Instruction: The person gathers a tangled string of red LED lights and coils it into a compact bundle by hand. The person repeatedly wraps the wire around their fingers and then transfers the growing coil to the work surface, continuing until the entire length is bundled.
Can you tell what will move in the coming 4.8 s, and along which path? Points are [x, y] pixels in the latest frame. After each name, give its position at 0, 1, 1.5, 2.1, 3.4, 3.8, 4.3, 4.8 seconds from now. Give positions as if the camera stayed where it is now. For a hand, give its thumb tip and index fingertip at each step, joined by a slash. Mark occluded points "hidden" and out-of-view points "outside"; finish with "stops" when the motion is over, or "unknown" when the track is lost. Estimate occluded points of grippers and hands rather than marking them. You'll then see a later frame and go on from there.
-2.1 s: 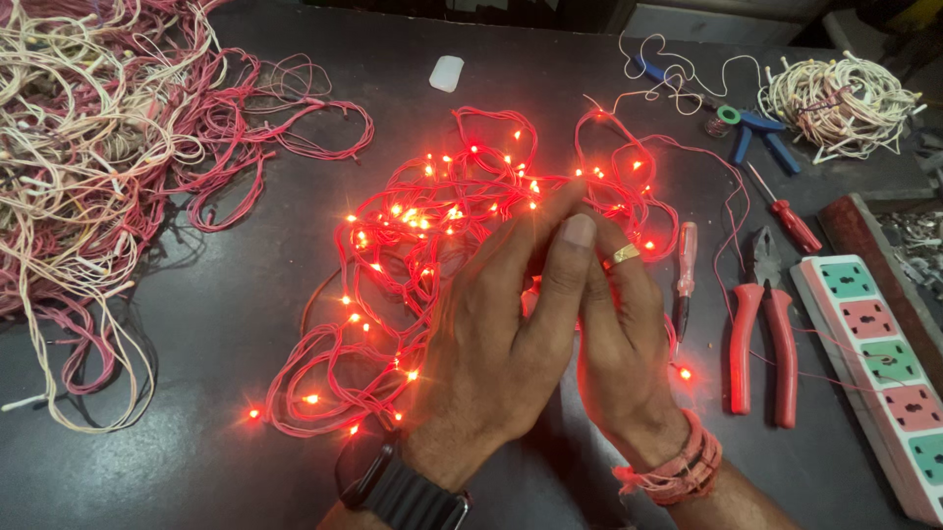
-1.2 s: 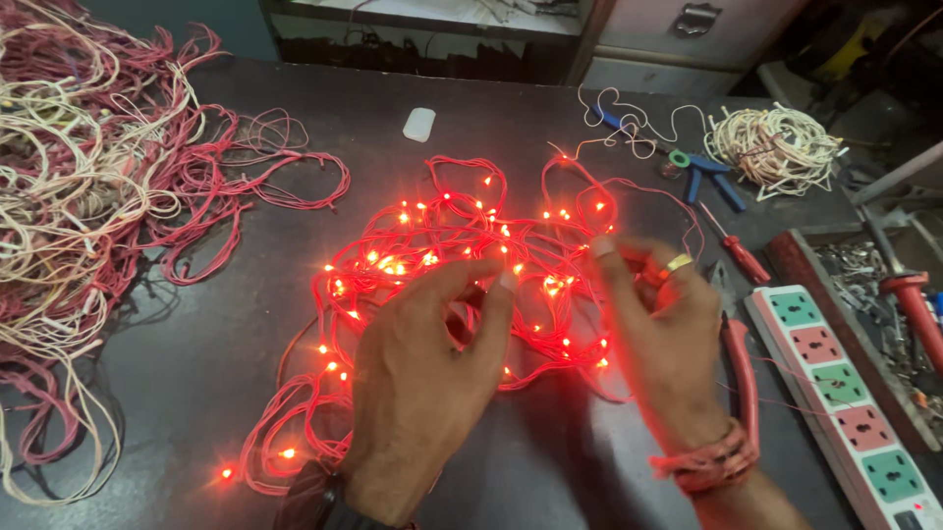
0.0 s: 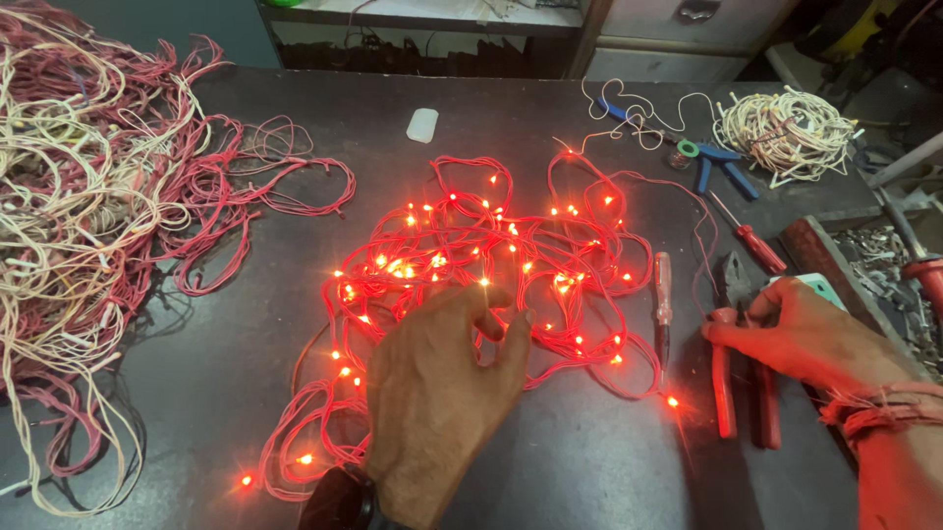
red-handled pliers: [741, 342] [823, 281] [831, 203] [753, 204] [753, 183] stops
left hand: [523, 320]/[502, 293] [516, 326]/[500, 301] [519, 319]/[499, 294] [514, 318]/[494, 300] [417, 234]/[410, 239] [375, 242]/[376, 235] [314, 290]/[314, 216] [335, 294]/[316, 291]
right hand: [710, 332]/[762, 328] [830, 233]/[801, 260] [820, 167]/[819, 190] [717, 185]/[764, 161] [834, 331]/[827, 300] [516, 324]/[514, 307] [473, 376]/[476, 348] [494, 356]/[490, 340]

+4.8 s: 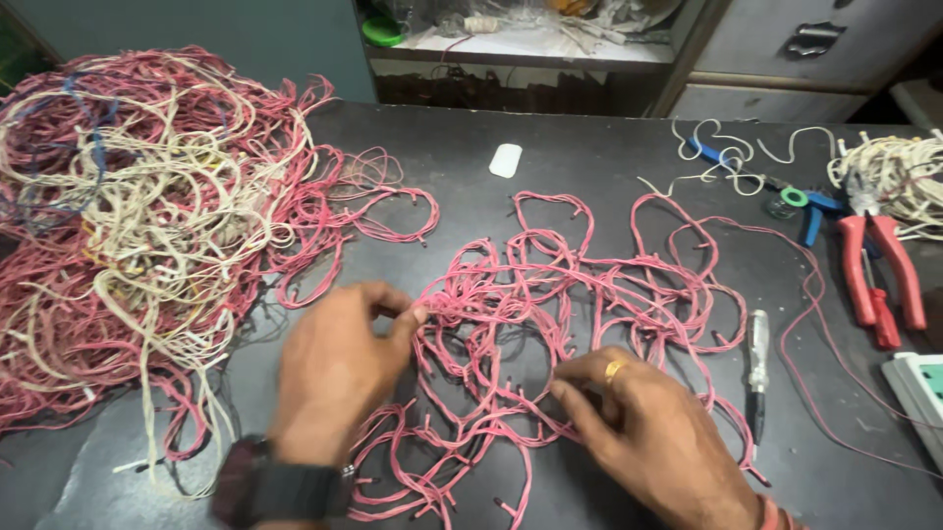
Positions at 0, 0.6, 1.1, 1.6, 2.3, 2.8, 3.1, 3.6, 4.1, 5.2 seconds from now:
pink-wired string of red LED lights: [538, 331] [615, 325] [553, 347] [601, 346] [569, 359] [583, 365] [583, 368] [581, 364] [582, 358] [582, 375]
left hand: [411, 320]/[393, 314] [530, 284]/[576, 318] [402, 228]/[420, 231] [457, 305]/[509, 351] [376, 256]/[388, 286] [539, 336]/[506, 287] [517, 335]/[512, 326] [521, 312]/[522, 330] [527, 294]/[525, 325] [516, 310]/[501, 328]
right hand: [562, 399]/[558, 381] [549, 388]/[556, 310] [602, 398]/[618, 394] [553, 376]/[558, 314] [594, 374]/[580, 344] [647, 305]/[627, 316] [655, 290]/[644, 297] [578, 364]/[573, 350] [568, 372]/[555, 371] [655, 313]/[610, 297]

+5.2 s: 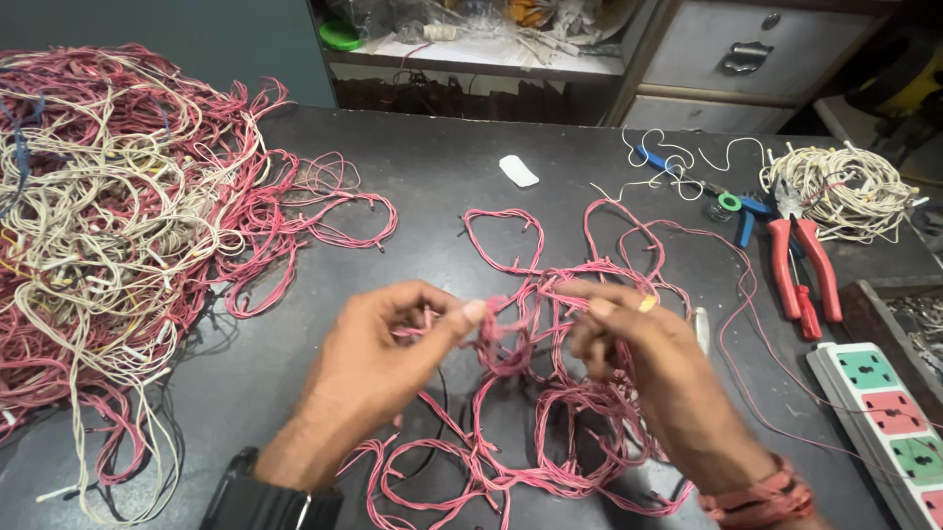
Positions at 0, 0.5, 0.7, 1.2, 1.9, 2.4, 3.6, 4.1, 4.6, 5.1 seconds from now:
pink-wired string of red LED lights: [538, 375] [532, 376] [540, 377] [536, 369] [533, 370] [544, 372] [546, 355] [544, 355] [531, 360] [531, 361]
left hand: [473, 313]/[459, 331] [475, 327]/[434, 301] [478, 327]/[454, 338] [480, 312]/[491, 347] [472, 321]/[463, 327] [473, 310]/[456, 309] [489, 324]/[501, 308] [510, 330]/[500, 309] [400, 277]/[414, 279] [479, 330]/[497, 296]
right hand: [605, 313]/[564, 299] [612, 308]/[619, 336] [660, 279]/[657, 321] [539, 398]/[533, 298] [524, 382]/[529, 344] [584, 348]/[580, 334] [538, 346]/[524, 352] [547, 361]/[520, 333] [596, 330]/[558, 307] [506, 413]/[496, 387]

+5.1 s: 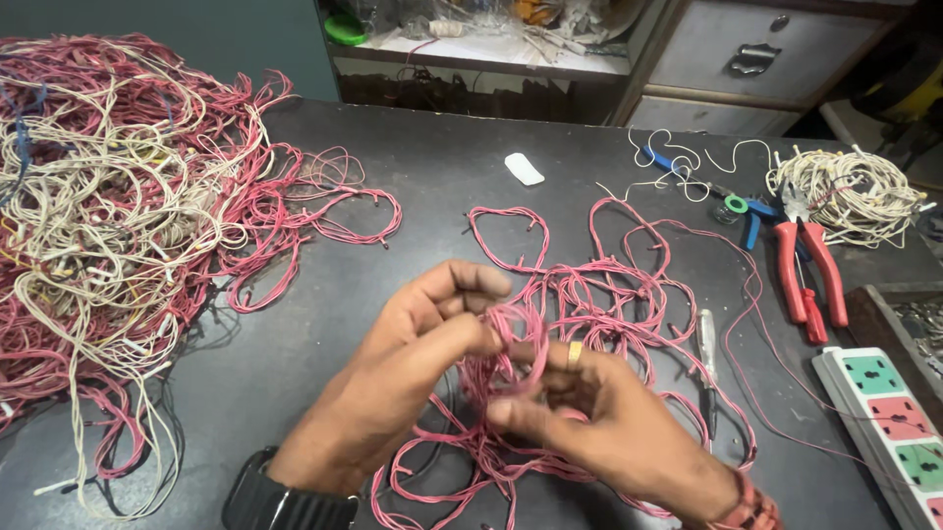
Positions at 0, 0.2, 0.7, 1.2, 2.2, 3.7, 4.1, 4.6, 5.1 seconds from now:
pink-wired string of red LED lights: [538, 361] [536, 379] [538, 384] [539, 356] [555, 367] stops
left hand: [487, 328]/[505, 294] [455, 332]/[495, 349] [486, 396]/[522, 334] [404, 248]/[395, 248] [485, 298]/[477, 312] [500, 341]/[476, 332] [504, 371]/[482, 331] [491, 346]/[472, 355] [457, 282]/[451, 309]
right hand: [511, 413]/[500, 386] [571, 329]/[556, 307] [600, 320]/[571, 292] [582, 332]/[581, 320] [594, 333]/[567, 330] [623, 309]/[620, 289] [646, 307]/[626, 279] [571, 367]/[568, 275] [584, 335]/[596, 341]

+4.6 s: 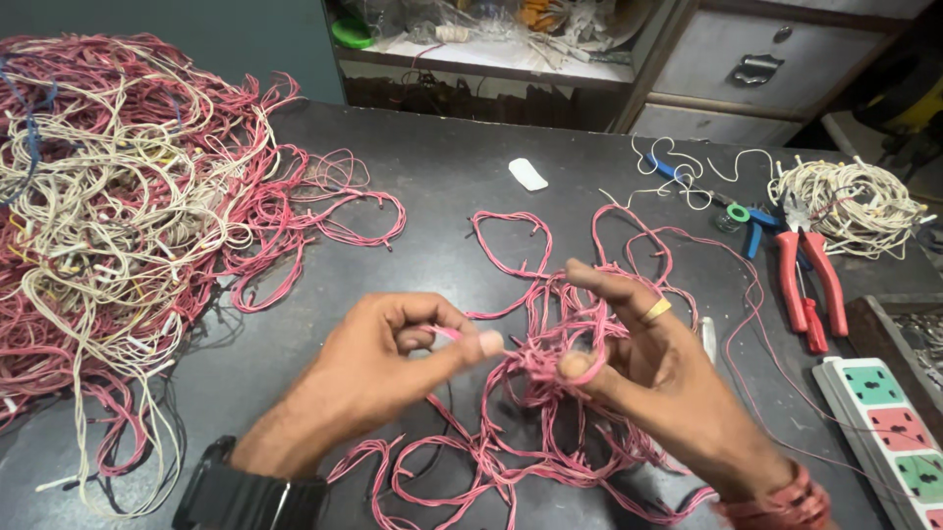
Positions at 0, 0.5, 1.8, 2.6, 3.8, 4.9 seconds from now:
pink-wired string of red LED lights: [557, 375] [558, 374] [553, 374] [569, 364] [560, 362] [586, 361]
left hand: [493, 349]/[474, 358] [460, 285]/[453, 311] [457, 308]/[448, 294] [366, 294]/[376, 250] [335, 264]/[358, 217] [542, 330]/[586, 308]
right hand: [573, 371]/[570, 280] [586, 339]/[597, 346] [725, 302]/[713, 374] [866, 245]/[848, 196] [746, 326]/[769, 347] [808, 217]/[753, 229]

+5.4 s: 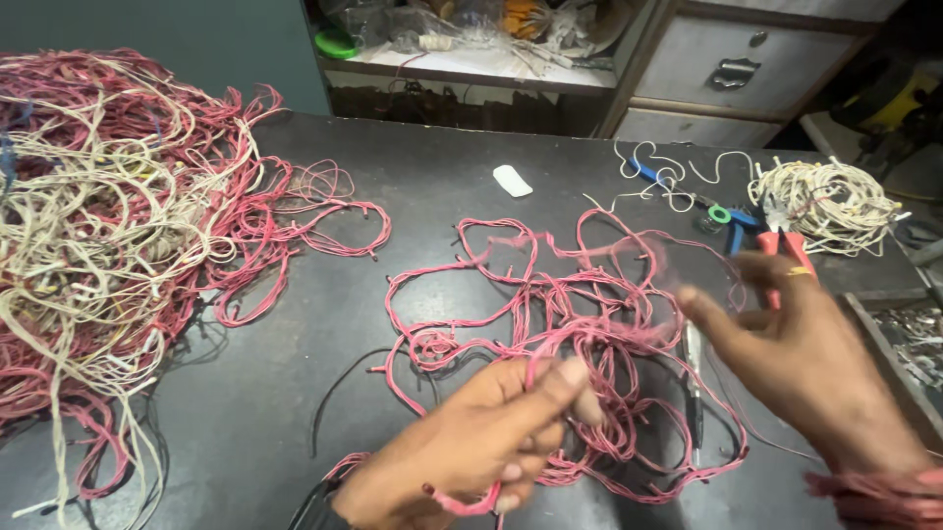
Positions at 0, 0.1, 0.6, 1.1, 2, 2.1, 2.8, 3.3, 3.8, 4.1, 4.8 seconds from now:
pink-wired string of red LED lights: [575, 353] [569, 353] [544, 356] [537, 364] [525, 382] [532, 386] [506, 385] [508, 370] [538, 392] [512, 389] [545, 405]
left hand: [573, 375]/[589, 435] [565, 361]/[578, 423] [559, 382]/[581, 432] [389, 253]/[451, 239] [496, 338]/[512, 306] [509, 339]/[526, 346] [369, 255]/[470, 226] [347, 237]/[354, 191] [476, 327]/[531, 402] [293, 241]/[350, 189] [514, 351]/[573, 416]
right hand: [701, 280]/[735, 270] [682, 276]/[713, 236] [621, 335]/[633, 346] [544, 341]/[547, 367] [539, 396]/[550, 370] [558, 375]/[560, 356] [539, 357]/[544, 339] [458, 483]/[477, 478] [574, 346]/[594, 361] [517, 401]/[539, 419] [598, 349]/[598, 349]

